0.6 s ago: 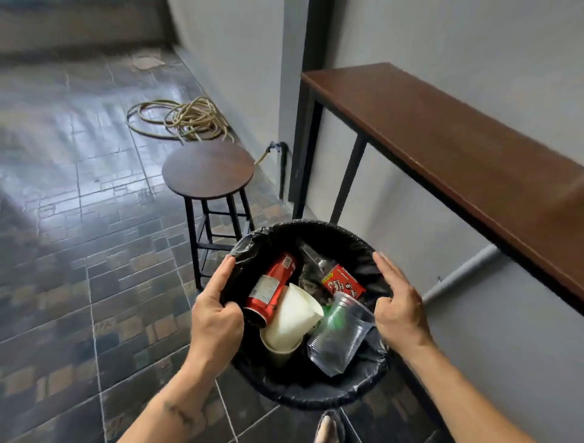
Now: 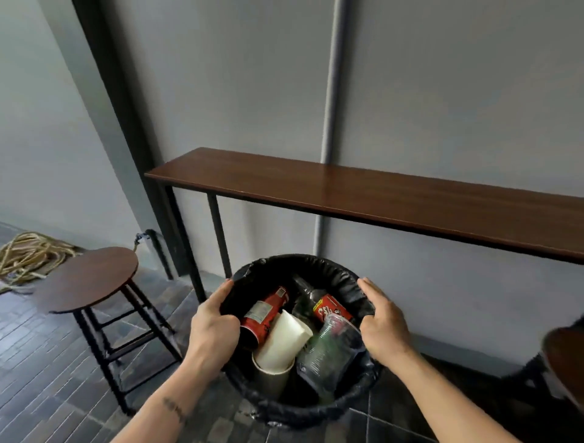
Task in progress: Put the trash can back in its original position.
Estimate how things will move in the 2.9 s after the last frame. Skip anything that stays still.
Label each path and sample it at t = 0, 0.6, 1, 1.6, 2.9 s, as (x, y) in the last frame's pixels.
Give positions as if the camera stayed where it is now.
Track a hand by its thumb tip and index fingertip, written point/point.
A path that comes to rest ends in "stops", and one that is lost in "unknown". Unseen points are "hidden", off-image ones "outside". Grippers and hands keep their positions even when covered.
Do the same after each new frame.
black-lined trash can with cups, can and bottle: (297, 338) outside outside outside outside
left hand: (228, 326)/(238, 277) outside outside outside outside
right hand: (373, 319)/(358, 277) outside outside outside outside

